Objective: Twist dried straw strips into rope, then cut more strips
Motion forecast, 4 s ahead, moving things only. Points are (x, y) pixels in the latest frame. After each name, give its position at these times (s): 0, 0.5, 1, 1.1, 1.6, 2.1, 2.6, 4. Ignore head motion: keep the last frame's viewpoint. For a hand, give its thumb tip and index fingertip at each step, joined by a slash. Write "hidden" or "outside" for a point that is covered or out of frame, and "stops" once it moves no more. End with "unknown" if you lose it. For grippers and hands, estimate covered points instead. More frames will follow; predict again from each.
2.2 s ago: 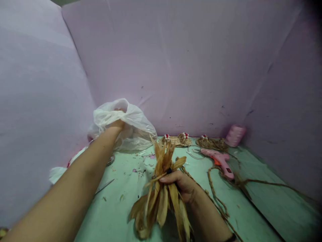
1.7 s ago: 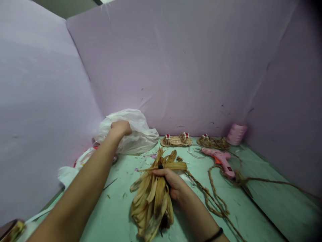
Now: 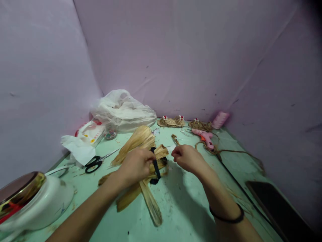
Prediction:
bundle of dried straw husks: (135, 165) (136, 163) (135, 158) (136, 153) (135, 150) (128, 161) stops
black fabric tie: (156, 167) (154, 154) (163, 145) (168, 144) (175, 136) (164, 137) (124, 116) (113, 116)
narrow straw strip: hidden hidden (167, 156) (169, 159) (174, 153) (170, 160) (168, 158) (168, 158)
left hand: (151, 163)/(155, 164) (150, 151)/(153, 148) (145, 159)/(149, 157) (140, 157)/(148, 157) (127, 151)/(129, 152) unknown
right hand: (178, 158)/(174, 160) (152, 159)/(149, 156) (170, 141)/(167, 138) (177, 138)/(174, 138) (190, 131)/(188, 130) (175, 132)/(170, 129) (162, 143)/(161, 135) (149, 149)/(146, 140)

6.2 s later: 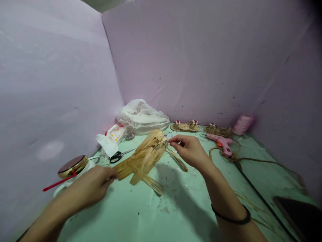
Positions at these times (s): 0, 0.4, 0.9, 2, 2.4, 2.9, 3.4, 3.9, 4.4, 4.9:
black-handled scissors: (120, 155) (122, 153) (125, 142) (141, 138) (150, 136) (154, 151) (171, 170) (164, 162) (164, 162) (168, 168)
small bunch of straw strips: hidden (154, 184) (158, 170) (166, 149) (178, 146) (183, 167) (186, 170) (184, 168) (182, 166) (181, 165)
left hand: (108, 183)/(111, 182) (118, 156)/(119, 154) (124, 148)/(125, 137) unknown
right hand: (173, 143)/(167, 143) (164, 171)/(165, 172) (170, 172)/(166, 172) (166, 148)/(166, 150) (175, 142)/(176, 147) (181, 166)/(183, 176) (185, 168)/(185, 178) (208, 168)/(207, 166) (194, 162)/(195, 153) (180, 163)/(180, 176)

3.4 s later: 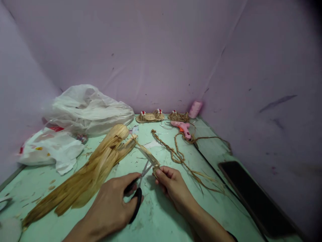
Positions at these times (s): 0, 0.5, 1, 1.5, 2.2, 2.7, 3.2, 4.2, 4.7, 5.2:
black-handled scissors: (140, 182) (130, 171) (130, 173) (136, 180) (137, 183) (135, 184) (130, 183) (121, 180) (121, 183) (119, 179)
small bunch of straw strips: (157, 171) (155, 170) (153, 168) (151, 167) (146, 173) (142, 179) (146, 176) (155, 171) (153, 173) (153, 173)
left hand: (139, 194)/(141, 181) (136, 177)/(133, 168) (136, 180)/(135, 171) (132, 195)/(138, 179) (132, 200)/(136, 205) (133, 200)/(134, 208) unknown
right hand: (156, 168)/(157, 179) (176, 158)/(175, 155) (164, 158)/(164, 147) (150, 165)/(152, 180) (147, 174)/(148, 185) (145, 180)/(152, 191) (163, 160)/(155, 159) (144, 166)/(149, 171) (143, 172)/(151, 180) (145, 168)/(153, 177)

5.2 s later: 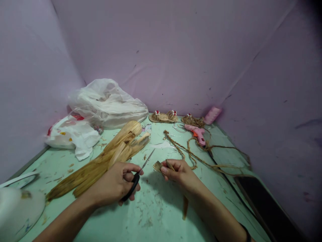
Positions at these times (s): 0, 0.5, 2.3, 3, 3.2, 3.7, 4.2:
black-handled scissors: (138, 174) (140, 167) (110, 147) (132, 163) (139, 169) (143, 172) (138, 170)
small bunch of straw strips: (170, 174) (171, 184) (182, 174) (161, 185) (166, 183) (163, 185) (177, 171)
left hand: (142, 187)/(144, 177) (149, 179)/(144, 163) (112, 153)/(108, 146) (141, 171)/(134, 158) (152, 179)/(142, 167) (154, 182)/(145, 173) (140, 183)/(145, 170)
right hand: (161, 168)/(168, 178) (165, 161)/(165, 171) (174, 150)/(174, 157) (151, 170)/(149, 171) (154, 165)/(154, 169) (150, 169)/(151, 173) (163, 159)/(164, 157)

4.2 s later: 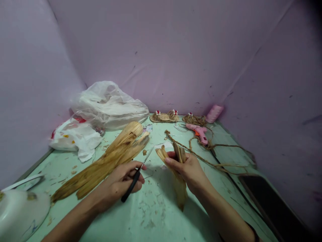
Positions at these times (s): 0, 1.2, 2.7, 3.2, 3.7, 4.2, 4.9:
black-handled scissors: (139, 171) (146, 181) (111, 147) (113, 143) (153, 177) (152, 178) (136, 168)
small bunch of straw strips: (179, 171) (178, 176) (175, 186) (173, 186) (169, 183) (169, 180) (178, 173)
left hand: (142, 184)/(146, 171) (146, 194)/(152, 191) (109, 155)/(112, 146) (115, 152)/(114, 141) (151, 190)/(155, 176) (150, 195)/(153, 179) (141, 177)/(144, 172)
right hand: (164, 159)/(165, 158) (161, 175)/(163, 180) (156, 173)/(159, 172) (154, 174)/(157, 173) (162, 157)/(158, 157) (155, 171)/(158, 173) (166, 159)/(169, 161)

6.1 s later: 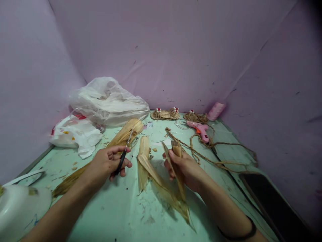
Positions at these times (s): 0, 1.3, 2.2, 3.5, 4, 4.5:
black-handled scissors: (124, 153) hidden (139, 169) (141, 173) stops
small bunch of straw strips: (178, 168) (175, 171) (179, 167) (177, 172) (177, 174) (177, 175)
right hand: (167, 151)/(167, 158) (159, 165)/(159, 170) (162, 155)/(164, 158) (158, 162)/(163, 172) (157, 164)/(165, 174) (157, 166)/(164, 177)

